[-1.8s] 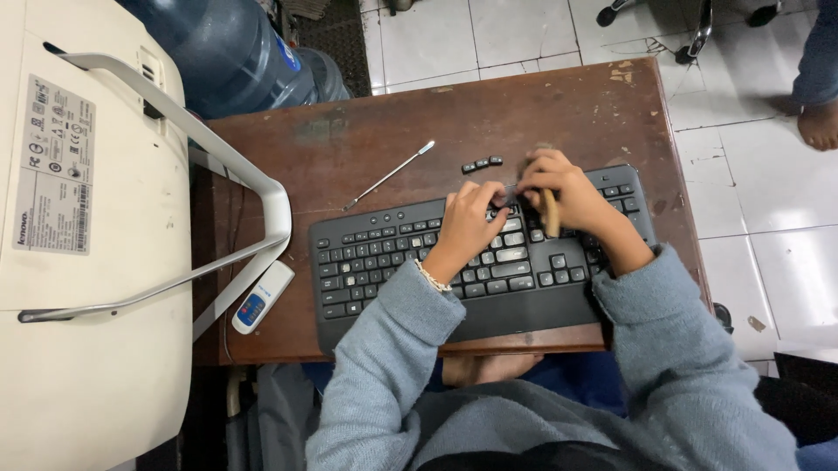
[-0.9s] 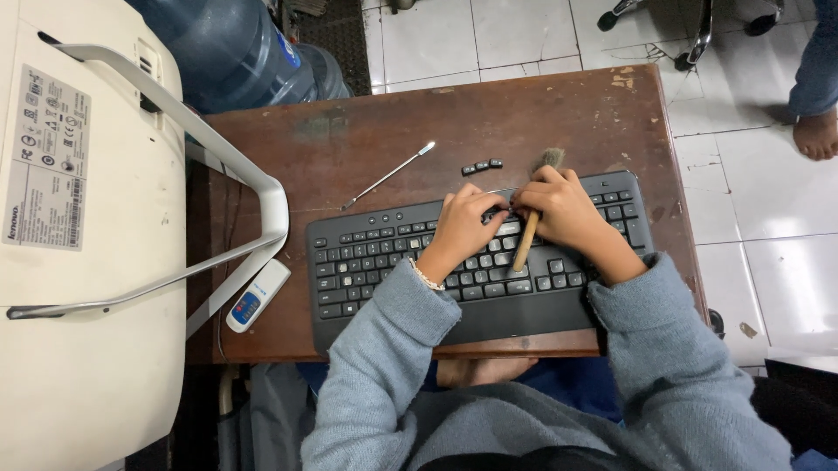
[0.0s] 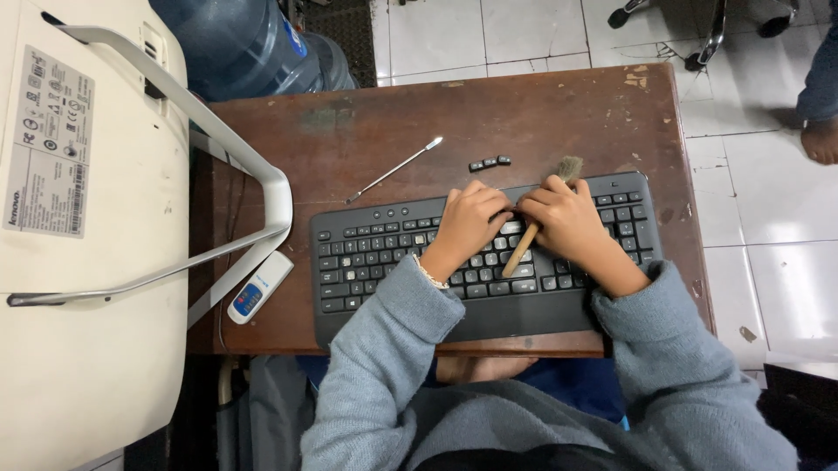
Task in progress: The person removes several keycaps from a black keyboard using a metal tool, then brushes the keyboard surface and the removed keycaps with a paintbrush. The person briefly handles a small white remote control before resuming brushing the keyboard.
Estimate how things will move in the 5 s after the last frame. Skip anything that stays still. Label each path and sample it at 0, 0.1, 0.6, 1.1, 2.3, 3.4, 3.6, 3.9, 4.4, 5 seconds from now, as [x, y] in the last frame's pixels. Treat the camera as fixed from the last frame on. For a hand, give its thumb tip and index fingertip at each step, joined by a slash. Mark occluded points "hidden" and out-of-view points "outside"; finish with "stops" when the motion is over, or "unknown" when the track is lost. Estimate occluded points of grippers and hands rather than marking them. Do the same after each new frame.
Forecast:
wooden-handled paintbrush: [541, 218] [540, 219] [534, 220] [529, 225] [629, 177] [605, 199] [603, 204] [599, 209] [613, 196] [610, 212]
black keycap: [504, 160] [504, 160] [504, 160] [504, 160] [515, 157] [503, 176] [497, 174] [498, 177] [514, 169] [514, 167]
left hand: [508, 214]/[507, 212] [508, 215]/[507, 212] [508, 213]/[509, 215] [505, 213]/[504, 219] [520, 163]/[521, 149] [508, 184]/[506, 144] [504, 186]/[506, 145] [503, 189]/[509, 157] [512, 172]/[518, 158] [512, 171]/[517, 158]
right hand: [531, 218]/[530, 217] [534, 217]/[533, 216] [529, 219]/[524, 219] [521, 222]/[515, 214] [613, 163]/[592, 142] [575, 188]/[565, 173] [574, 193]/[559, 183] [566, 196]/[555, 187] [612, 190]/[577, 167] [593, 208]/[569, 192]

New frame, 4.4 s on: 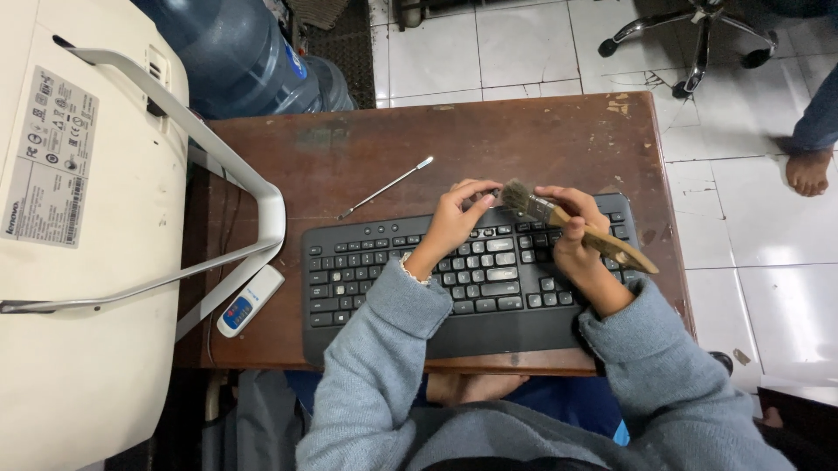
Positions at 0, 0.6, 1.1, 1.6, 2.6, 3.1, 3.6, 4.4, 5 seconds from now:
wooden-handled paintbrush: [574, 226] [570, 242] [564, 251] [514, 262] [405, 287] stops
small white remote control: [250, 301] [250, 301] [250, 301] [250, 301] [250, 301] [284, 253] [269, 275] [265, 280] [315, 256]
black keycap: [496, 195] [496, 193] [498, 197] [479, 187] hidden hidden hidden hidden hidden
left hand: [495, 198]/[500, 185] [495, 196]/[500, 184] [494, 195]/[503, 186] [479, 187]/[489, 178] [447, 242]/[443, 225] [271, 280]/[260, 262] [267, 302]/[245, 282] [263, 299]/[223, 279] [285, 268]/[251, 227]
right hand: [585, 218]/[555, 195] [567, 235]/[546, 218] [552, 237]/[538, 223] [499, 260]/[494, 248] [486, 246]/[463, 241] [333, 258]/[323, 259] [281, 275]/[263, 270] [278, 295]/[249, 268] [283, 257]/[277, 237]

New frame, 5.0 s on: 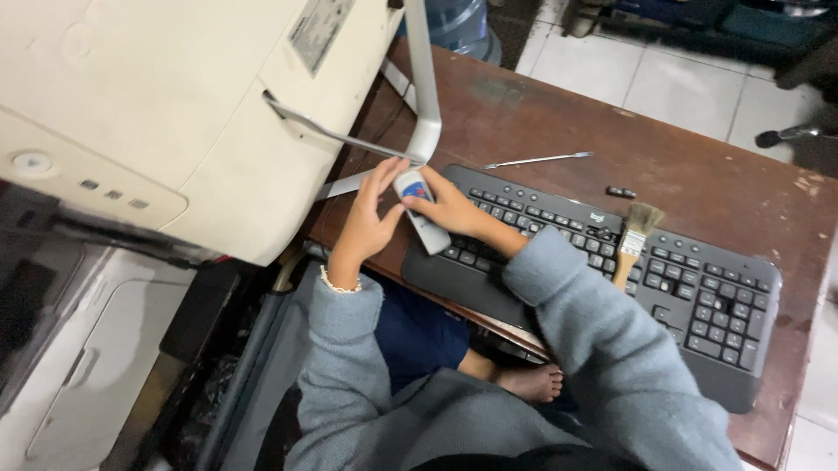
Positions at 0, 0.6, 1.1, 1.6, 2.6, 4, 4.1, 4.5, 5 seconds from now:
wooden-handled paintbrush: [631, 249] [631, 249] [631, 249] [631, 249] [690, 249] outside [814, 243] [821, 258] [837, 269]
small white remote control: [422, 211] [614, 195] [411, 221] [367, 213] [399, 218] stops
left hand: [402, 208]/[397, 158] [571, 202]/[563, 163] [399, 240]/[392, 218] [345, 221]/[330, 207] [595, 234]/[598, 224] [602, 240]/[616, 224] [598, 240]/[619, 224] [605, 232]/[624, 221] [607, 233]/[622, 222]
right hand: [402, 198]/[403, 178] [644, 167]/[637, 155] [471, 217]/[486, 179] [614, 207]/[616, 192] [643, 264]/[622, 235] [675, 233]/[683, 227] [646, 237]/[658, 231] [654, 243]/[663, 243] [672, 252]/[670, 254]

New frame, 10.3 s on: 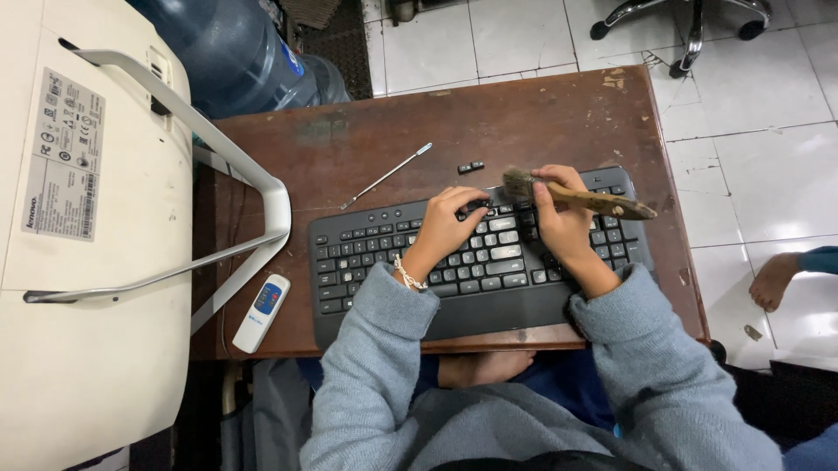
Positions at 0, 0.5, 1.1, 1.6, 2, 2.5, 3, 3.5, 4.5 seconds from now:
wooden-handled paintbrush: [575, 196] [574, 199] [575, 202] [573, 202] [572, 203] [570, 204] [567, 199] [503, 183] [478, 186]
left hand: [485, 210]/[488, 195] [487, 216]/[488, 208] [489, 215]/[489, 213] [491, 213]/[488, 216] [484, 215]/[492, 213] [489, 217]/[490, 216] [491, 228]/[491, 224] [486, 220]/[495, 208] [480, 218]/[487, 217]
right hand: [539, 180]/[538, 177] [536, 183]/[538, 182] [537, 184]/[540, 180] [533, 184]/[537, 181] [533, 184]/[536, 182] [527, 186]/[533, 185] [530, 186]/[532, 188] [508, 189]/[501, 178] [487, 212]/[482, 188]

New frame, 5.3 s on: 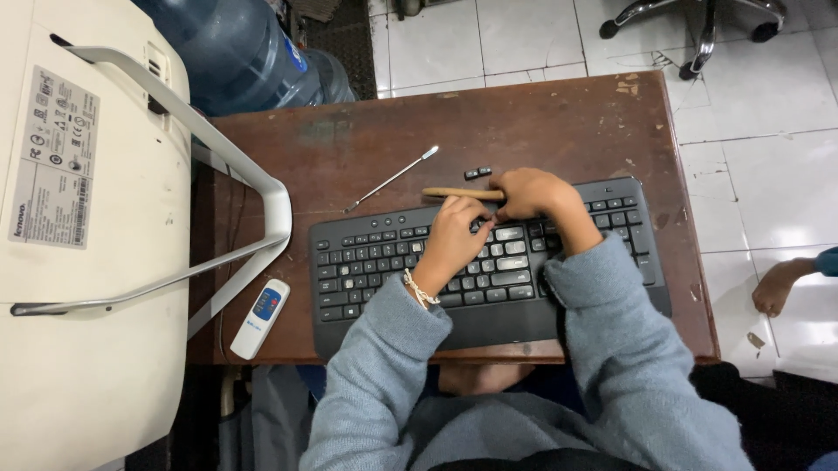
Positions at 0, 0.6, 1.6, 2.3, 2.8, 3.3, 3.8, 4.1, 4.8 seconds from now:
wooden-handled paintbrush: [487, 195] [488, 161] [490, 214] [543, 238] [555, 231] [552, 234] [534, 262] [560, 236] [563, 235]
black keycap: [484, 171] [487, 170] hidden [461, 207] [476, 199] [473, 198] [487, 208] stops
left hand: [490, 222]/[488, 219] [486, 230]/[499, 225] [488, 218]/[487, 205] [478, 215]/[475, 202] [485, 205]/[479, 191] [481, 205]/[478, 183] [481, 221]/[485, 207] [484, 214]/[479, 203] [487, 217]/[481, 204]
right hand: [494, 220]/[490, 194] [502, 175]/[497, 160] [504, 215]/[489, 202] [502, 222]/[487, 208] [516, 203]/[503, 193] [513, 206]/[502, 199] [487, 243]/[481, 233] [523, 201]/[513, 198] [528, 200]/[515, 199]

